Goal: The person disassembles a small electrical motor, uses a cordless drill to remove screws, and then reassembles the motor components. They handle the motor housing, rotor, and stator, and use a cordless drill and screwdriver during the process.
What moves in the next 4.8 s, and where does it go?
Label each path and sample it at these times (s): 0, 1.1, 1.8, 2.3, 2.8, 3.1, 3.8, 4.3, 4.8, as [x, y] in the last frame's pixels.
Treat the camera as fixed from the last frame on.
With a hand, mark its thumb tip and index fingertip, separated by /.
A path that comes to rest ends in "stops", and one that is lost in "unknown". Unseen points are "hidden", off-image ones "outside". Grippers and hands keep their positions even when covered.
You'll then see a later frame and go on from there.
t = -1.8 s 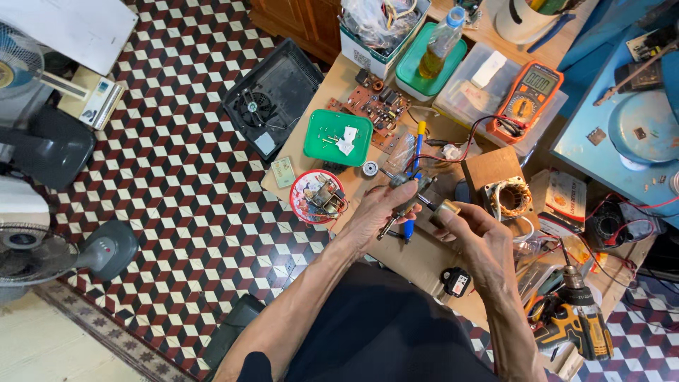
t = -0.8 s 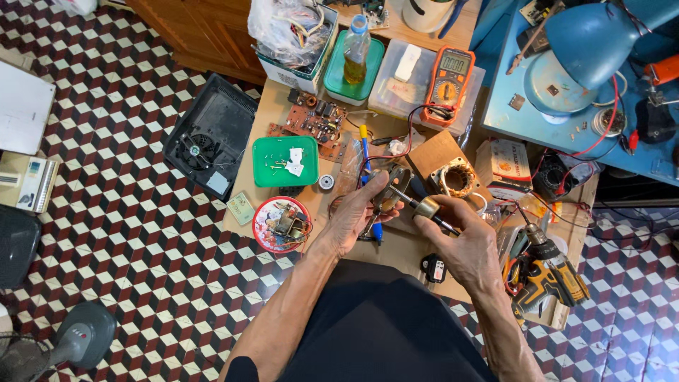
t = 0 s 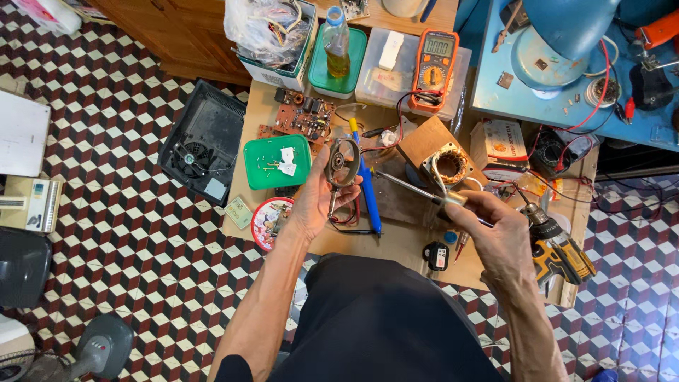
brass-colored motor rotor with shaft: [451, 204] [516, 260] [488, 201] [484, 175] [466, 165] [464, 161] [443, 152] [426, 155] [391, 152]
dark metal motor end housing: [342, 162] [396, 191] [410, 191] stops
left hand: [321, 152]/[350, 162] [385, 179]/[407, 197] [430, 214]/[426, 205] [482, 183]/[475, 173] [463, 172]/[463, 167] [458, 165]/[463, 162] [449, 164]/[436, 148] [434, 166]/[418, 148] [399, 163]/[381, 151]
right hand: [455, 210]/[455, 200] [531, 271]/[526, 255] [490, 216]/[496, 189] [482, 198]/[497, 157] [499, 184]/[508, 160] [496, 180]/[504, 155] [510, 169]/[512, 155] [483, 189]/[488, 167] [428, 188]/[462, 141]

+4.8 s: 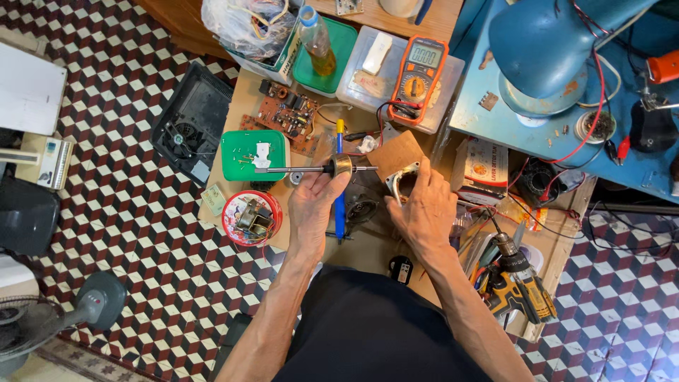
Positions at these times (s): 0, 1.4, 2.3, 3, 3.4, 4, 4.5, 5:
brass-colored motor rotor with shaft: [341, 166] [430, 187] [435, 198] [434, 198] [435, 198] [416, 196] [409, 198] [414, 201]
copper-wound motor stator with white cord: [406, 184] [465, 203] [454, 203] [447, 203] [444, 202] [431, 197] [429, 196] [432, 202]
left hand: [343, 178]/[335, 162] [429, 204]/[423, 175] [423, 200]/[429, 191] [392, 184]/[408, 191] [369, 175]/[396, 177] [356, 179]/[371, 183] [355, 181]/[368, 185] [350, 177]/[365, 182]
right hand: [388, 202]/[426, 157] [493, 208]/[475, 187] [465, 204]/[460, 183] [452, 208]/[467, 182] [455, 207]/[462, 180] [432, 208]/[469, 173] [429, 210]/[471, 173] [437, 212]/[472, 178]

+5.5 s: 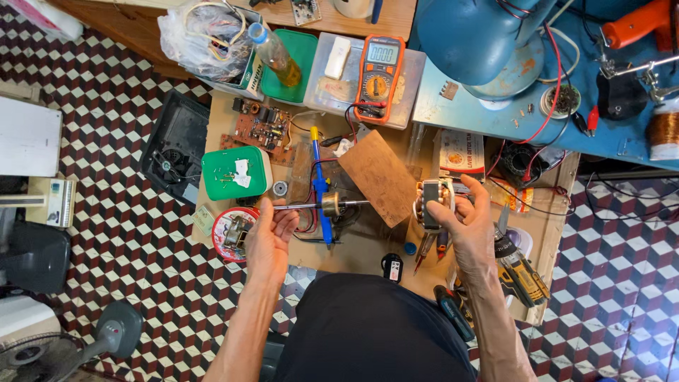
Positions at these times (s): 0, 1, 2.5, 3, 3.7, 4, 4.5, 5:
brass-colored motor rotor with shaft: [331, 204] [286, 220] [219, 158] [259, 156] [250, 152] [254, 154] [251, 152] [264, 184]
silver motor rotor with shaft: hidden hidden hidden hidden hidden hidden [213, 12] outside
copper-wound motor stator with white cord: [435, 204] [375, 199] [374, 190] stops
left hand: [263, 203]/[280, 203] [231, 224]/[254, 218] [192, 121]/[227, 133] [217, 39]/[217, 28] [220, 39]/[204, 52] [233, 31]/[228, 32] outside/[187, 2] outside
right hand: [426, 207]/[460, 175] [365, 216]/[384, 177] [263, 180]/[280, 162] [293, 193]/[308, 178] [283, 195]/[301, 177] [285, 196]/[302, 179] [285, 193]/[301, 176] [295, 215]/[309, 196]

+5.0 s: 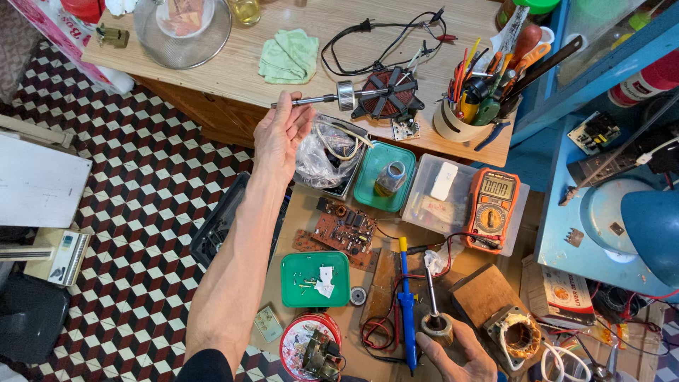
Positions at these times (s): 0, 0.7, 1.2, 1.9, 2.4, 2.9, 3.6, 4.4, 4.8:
brass-colored motor rotor with shaft: [436, 328] outside [621, 286] outside outside outside outside stops
silver motor rotor with shaft: [346, 95] [458, 256] [516, 323] [543, 314] [616, 329] [637, 334] [598, 312] [621, 297] [634, 292]
left hand: [285, 95]/[299, 97] [391, 243]/[402, 243] [447, 327]/[454, 318] [483, 305]/[484, 299] [552, 328]/[552, 323] [567, 329]/[563, 319] [515, 285]/[521, 287] [558, 275]/[564, 272] [570, 267]/[583, 262]
right hand: [423, 341]/[436, 317] outside [620, 296]/[633, 293] outside outside outside [646, 348]/[629, 325] [644, 307]/[628, 294] [652, 300]/[630, 288]

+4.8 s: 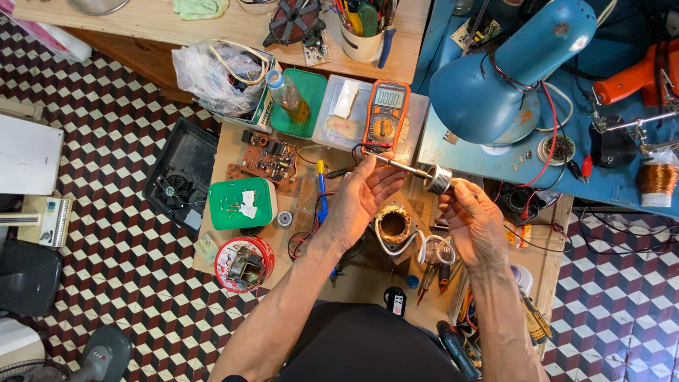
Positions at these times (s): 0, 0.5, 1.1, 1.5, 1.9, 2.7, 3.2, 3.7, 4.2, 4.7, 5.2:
silver motor rotor with shaft: [438, 179] [438, 181] [438, 184] [431, 187] [436, 179] [421, 177] [419, 182] [437, 198] [405, 213] [348, 218] [365, 218]
left hand: [368, 158]/[389, 157] [400, 173]/[408, 171] [415, 182]/[419, 179] [415, 185]/[419, 182] [407, 181]/[414, 170] [405, 175]/[420, 181] [406, 182]/[414, 187] [422, 194]/[435, 194] [398, 217]/[394, 196] [340, 222]/[331, 207] [354, 222]/[348, 205]
right hand: [464, 188]/[455, 182] [462, 191]/[456, 184] [461, 192]/[454, 187] [453, 192]/[449, 190] [462, 189]/[453, 186] [436, 198]/[443, 186] [428, 199]/[434, 194] [448, 213]/[447, 213] outside outside outside

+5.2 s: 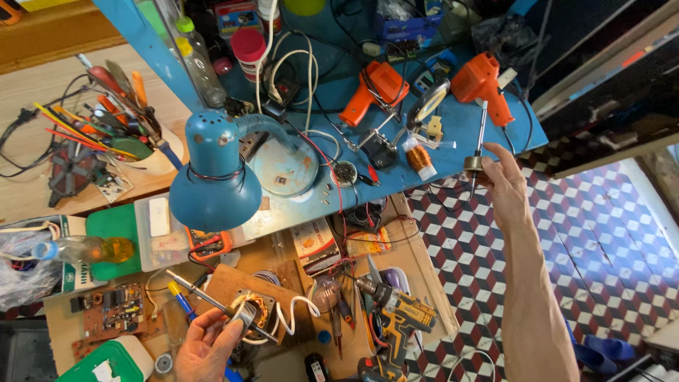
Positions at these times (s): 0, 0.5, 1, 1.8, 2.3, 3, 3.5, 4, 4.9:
brass-colored motor rotor with shaft: [475, 167] [351, 289] [261, 311] [249, 315] [243, 320] [242, 315] [239, 315] [236, 307] [253, 296]
silver motor rotor with shaft: [245, 315] [255, 312] [242, 319] [229, 322] [213, 335] [211, 328] [206, 329] [205, 318] [233, 300]
left hand: [234, 329]/[222, 314] [250, 326]/[241, 303] [236, 328]/[231, 302] [229, 329]/[214, 302] [215, 340]/[213, 305] [213, 333]/[216, 303] [212, 334]/[216, 308] [206, 323]/[200, 300] [225, 307]/[215, 290]
right hand: [485, 159]/[482, 145] [372, 278]/[359, 258] [271, 299]/[264, 281] [260, 309]/[257, 278] [254, 312]/[249, 287] [252, 306]/[248, 286] [250, 305]/[245, 287] [248, 297]/[242, 278] [264, 288]/[258, 268]

